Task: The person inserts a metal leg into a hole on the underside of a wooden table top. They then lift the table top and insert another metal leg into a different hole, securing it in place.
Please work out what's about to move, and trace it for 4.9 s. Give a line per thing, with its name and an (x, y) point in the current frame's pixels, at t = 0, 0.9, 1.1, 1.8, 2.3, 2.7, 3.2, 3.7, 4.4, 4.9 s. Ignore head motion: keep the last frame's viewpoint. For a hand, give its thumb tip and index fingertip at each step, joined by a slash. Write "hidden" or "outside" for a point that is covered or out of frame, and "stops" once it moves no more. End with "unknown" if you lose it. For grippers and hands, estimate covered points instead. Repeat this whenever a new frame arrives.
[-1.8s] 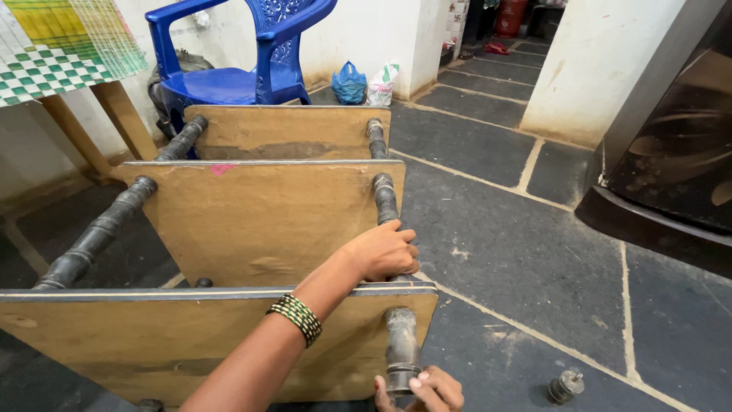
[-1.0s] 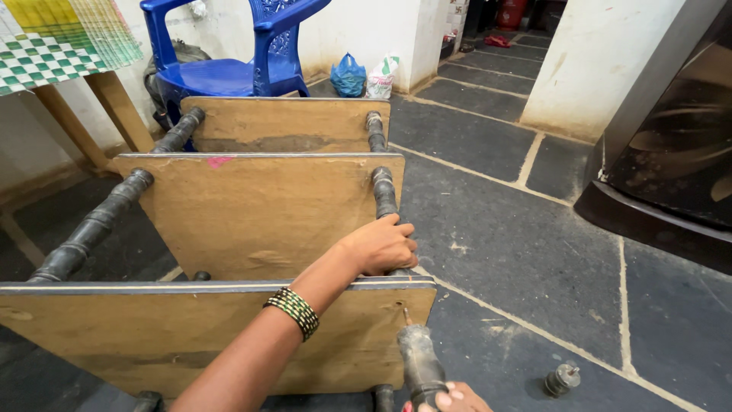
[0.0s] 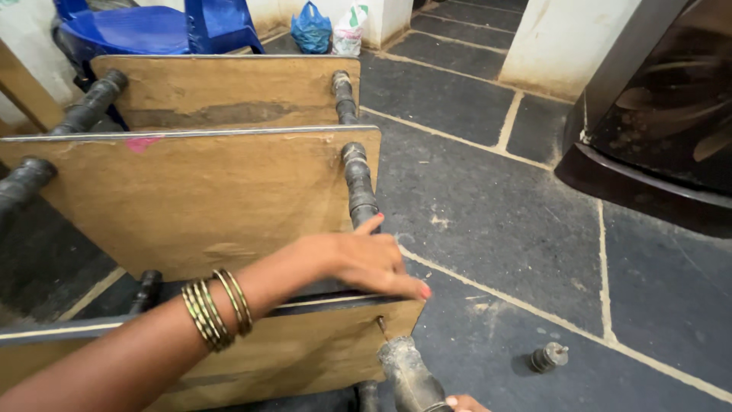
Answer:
short grey turned table leg with screw tip: (412, 378) (392, 382) (393, 382) (380, 369) (384, 369) (382, 369) (374, 370) (381, 373) (385, 374) (387, 377)
left hand: (425, 295)/(392, 288) (428, 303)/(369, 289) (427, 304)/(369, 290) (427, 303)/(370, 289) (427, 304)/(369, 289) (428, 302)/(371, 288) stops
right hand: outside outside outside (379, 396)/(384, 397) (404, 395)/(409, 396) (411, 403)/(415, 403) (370, 397)/(374, 397) (421, 398)/(424, 400) (388, 407)/(391, 401) outside/(441, 411)

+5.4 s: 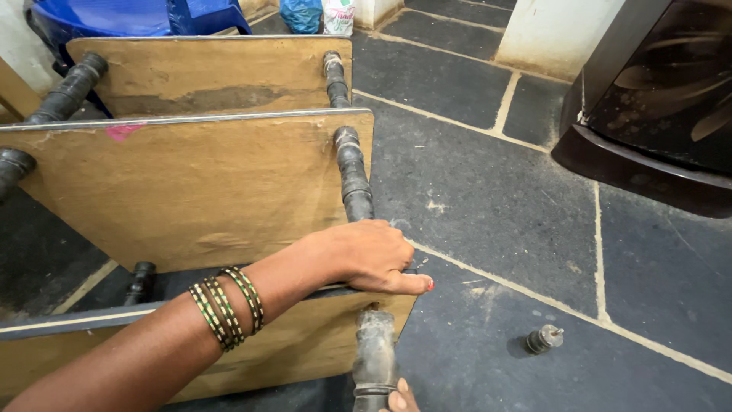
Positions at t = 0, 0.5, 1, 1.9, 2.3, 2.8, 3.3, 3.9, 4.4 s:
short grey turned table leg with screw tip: (375, 357) (380, 357) (370, 356) (371, 360) (373, 360) (372, 356) (382, 346) (374, 343) (372, 335)
left hand: (428, 288)/(374, 275) (426, 287)/(372, 274) (425, 286)/(372, 273) (427, 288)/(372, 276) (425, 291)/(371, 275) (424, 290)/(367, 273) (422, 277)/(371, 260) (414, 277)/(359, 259) (415, 279)/(364, 264)
right hand: (384, 392)/(385, 385) (408, 394)/(409, 387) (385, 399)/(386, 391) (391, 402)/(396, 401) (370, 406)/(369, 400) outside outside (333, 389)/(345, 394) (349, 394)/(387, 378)

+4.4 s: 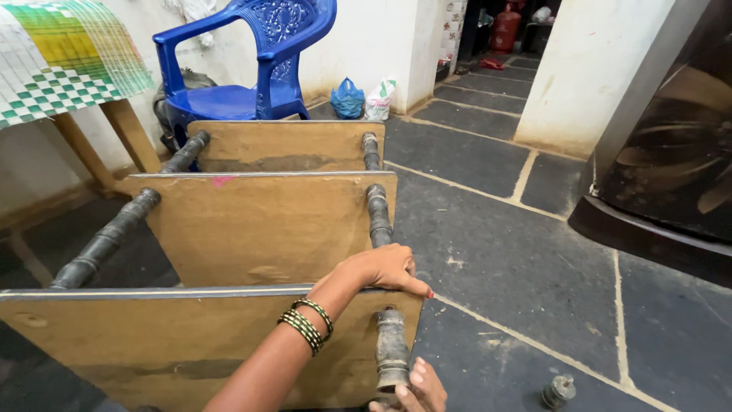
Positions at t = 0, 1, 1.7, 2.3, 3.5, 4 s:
right hand: (370, 398)/(403, 385) (365, 386)/(359, 388) (368, 386)/(372, 393) (364, 389)/(400, 391) (363, 384)/(405, 383) (368, 382)/(416, 387)

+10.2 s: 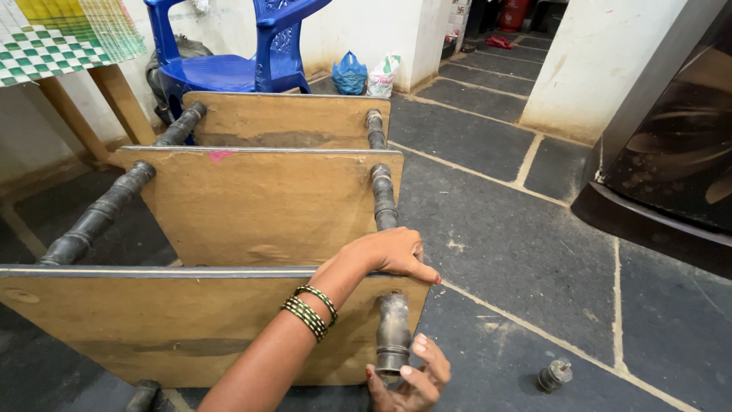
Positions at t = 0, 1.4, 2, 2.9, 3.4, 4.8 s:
short grey turned table leg with screw tip: (393, 333) (394, 333) (390, 330) (391, 331) (393, 330) (455, 365)
left hand: (435, 283)/(393, 271) (435, 283)/(395, 273) (434, 284)/(394, 272) (440, 259)/(397, 265) (418, 269)/(378, 197) (408, 268)/(396, 266)
right hand: (368, 364)/(408, 368) (365, 363)/(415, 365) (369, 367)/(388, 363) (362, 362)/(391, 355) (364, 361)/(394, 353) (441, 383)/(472, 386)

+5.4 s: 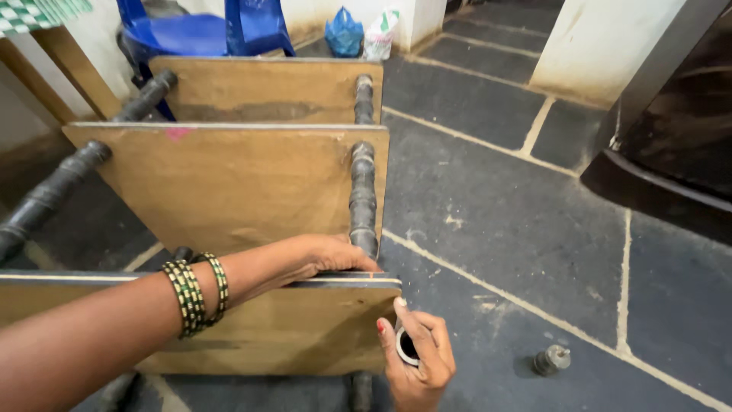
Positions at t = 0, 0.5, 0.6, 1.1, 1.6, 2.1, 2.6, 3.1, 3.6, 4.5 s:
short grey turned table leg with screw tip: (411, 341) (392, 340) (399, 350) (388, 354) (399, 351) (397, 356) (368, 354) (356, 352) (363, 350) (362, 350)
left hand: (380, 276)/(373, 277) (382, 267)/(372, 268) (380, 265)/(364, 270) (379, 258)/(363, 251) (353, 243)/(405, 239) (375, 263)/(389, 266) (370, 268)/(383, 270) stops
right hand: (379, 323)/(402, 301) (371, 321)/(396, 301) (371, 336)/(409, 314) (376, 377)/(411, 372) (423, 370)/(438, 360) (413, 386)/(433, 379) (344, 386)/(382, 398) (326, 387)/(327, 397) (341, 378)/(349, 399) (339, 394)/(342, 397)

